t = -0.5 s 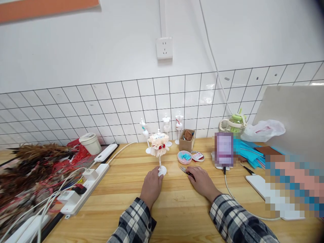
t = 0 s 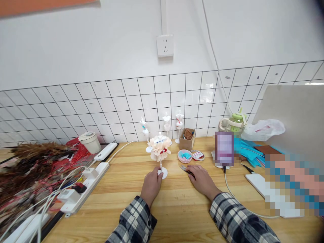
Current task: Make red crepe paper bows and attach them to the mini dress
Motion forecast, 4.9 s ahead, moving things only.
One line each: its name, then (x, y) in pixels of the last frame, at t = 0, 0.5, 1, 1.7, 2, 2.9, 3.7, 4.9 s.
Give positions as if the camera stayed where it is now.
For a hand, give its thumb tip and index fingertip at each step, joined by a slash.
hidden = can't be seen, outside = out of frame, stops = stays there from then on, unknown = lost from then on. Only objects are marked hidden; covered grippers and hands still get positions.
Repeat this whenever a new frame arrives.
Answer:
mini mannequin with peach paper dress: (160, 153) (161, 157) (160, 158) (159, 155) (161, 152) (175, 159) (168, 158) (164, 161)
left hand: (161, 173)/(162, 170) (163, 174)/(162, 178) (164, 176)/(162, 180) (164, 174)/(163, 174) (164, 171)/(165, 171) (175, 180)/(174, 186) (171, 177)/(175, 176) (168, 175)/(174, 180)
right hand: (189, 174)/(186, 170) (190, 174)/(186, 170) (189, 174)/(186, 170) (191, 174)/(187, 170) (191, 171)/(186, 169) (176, 152)/(174, 147) (175, 153)/(174, 143) (173, 152)/(173, 143)

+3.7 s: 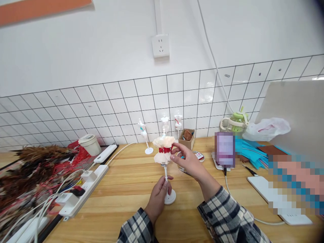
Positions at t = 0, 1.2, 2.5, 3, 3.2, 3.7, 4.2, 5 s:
mini mannequin with peach paper dress: (165, 161) (161, 164) (163, 155) (162, 155) (164, 155) (164, 155) (164, 154) (175, 143)
bunch of blue, brown and peach paper scraps: (187, 135) (187, 135) (187, 135) hidden hidden hidden (187, 130) (146, 156)
red crepe paper strip: hidden hidden hidden hidden hidden hidden (190, 137) (145, 168)
left hand: (168, 181)/(173, 180) (165, 179)/(172, 184) (164, 171)/(166, 171) (164, 169)/(166, 171) (163, 170)/(165, 171) (163, 170)/(165, 171) (162, 169)/(159, 170) (145, 169)/(145, 158)
right hand: (171, 156)/(171, 145) (169, 155)/(170, 145) (239, 150)/(243, 153) (185, 135)/(185, 134) (183, 138)/(184, 135) (185, 132)/(186, 132) (186, 139)/(187, 138) (173, 191)/(166, 178)

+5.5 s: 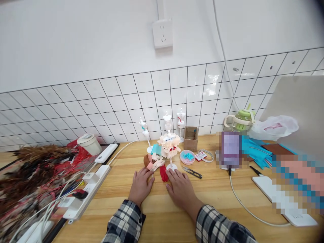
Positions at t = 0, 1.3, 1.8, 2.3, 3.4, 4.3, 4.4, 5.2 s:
black thread snips: (192, 173) (192, 173) (192, 173) (192, 173) (192, 173) (197, 179) (199, 183) (188, 200)
red crepe paper strip: (164, 173) (173, 188) (179, 203) (178, 222) (173, 203) (173, 210) (172, 210) (174, 200)
left hand: (152, 178)/(154, 173) (151, 176)/(151, 169) (177, 204)/(170, 178) (184, 218)/(184, 217) (163, 205)/(162, 208) (177, 207)/(178, 196) (176, 205)/(177, 194) (180, 201)/(177, 189)
right hand: (167, 184)/(166, 171) (181, 190)/(177, 190) (185, 196)/(184, 192) (187, 208)/(181, 187) (195, 183)/(194, 185) (204, 183)/(197, 178) (206, 186)/(198, 178) (190, 194)/(193, 209)

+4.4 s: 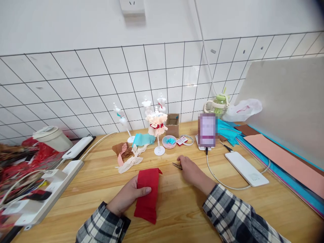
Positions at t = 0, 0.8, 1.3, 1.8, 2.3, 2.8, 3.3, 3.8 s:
black thread snips: (178, 166) (166, 182) (165, 180) (164, 182) (163, 184) stops
red crepe paper strip: (147, 194) (150, 185) (150, 184) (152, 186) stops
left hand: (151, 189)/(154, 178) (156, 184)/(155, 174) (157, 183)/(154, 173) (159, 186)/(157, 176) stops
right hand: (185, 168)/(177, 162) (168, 176)/(170, 191) (168, 175)/(169, 188) (167, 177)/(168, 189) (167, 177)/(168, 191) (166, 178)/(167, 193) (165, 177)/(167, 193) (164, 180)/(168, 191)

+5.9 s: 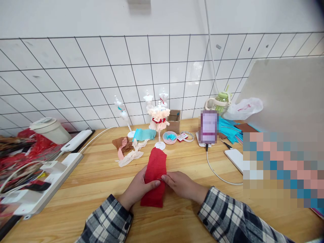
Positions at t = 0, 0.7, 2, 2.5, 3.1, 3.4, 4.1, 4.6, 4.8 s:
red crepe paper strip: (155, 179) (156, 180) (158, 181) (159, 182) (159, 181) (160, 183) (161, 184) (162, 187) (163, 189)
left hand: (160, 180)/(159, 167) (159, 178)/(154, 155) (161, 180)/(157, 158) (162, 182)/(160, 161) (161, 181)/(158, 160) (162, 182)/(161, 162) (164, 184)/(163, 164) (165, 186)/(165, 166) (166, 188)/(164, 165)

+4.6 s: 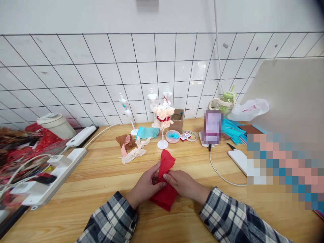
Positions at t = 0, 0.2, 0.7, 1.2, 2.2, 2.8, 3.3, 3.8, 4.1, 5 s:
black thread snips: hidden hidden hidden (165, 174) (172, 168) (172, 168) (172, 168) (172, 168) (167, 168) (173, 160)
red crepe paper strip: (165, 184) (166, 186) (166, 189) (154, 182) (155, 177) (155, 177) (155, 177) (157, 176) (128, 167) (123, 168)
small red crepe paper piece: hidden hidden hidden (160, 156) (160, 156) (160, 156) (160, 156) (160, 156) (160, 156) (160, 177)
left hand: (168, 184)/(167, 164) (169, 185)/(167, 163) (168, 186)/(166, 161) (153, 165)/(146, 151) (153, 166)/(150, 152) (153, 166)/(151, 153) (154, 167)/(151, 153) (154, 164)/(151, 151) (127, 153)/(121, 145) (161, 175)/(162, 162)
right hand: (164, 175)/(164, 182) (163, 176)/(163, 182) (163, 176)/(163, 182) (168, 173)/(171, 171) (204, 153)/(209, 148) (217, 161)/(221, 155) (225, 164)/(232, 153) (199, 159)/(195, 148) (168, 169)/(169, 166) (176, 159)/(173, 161)

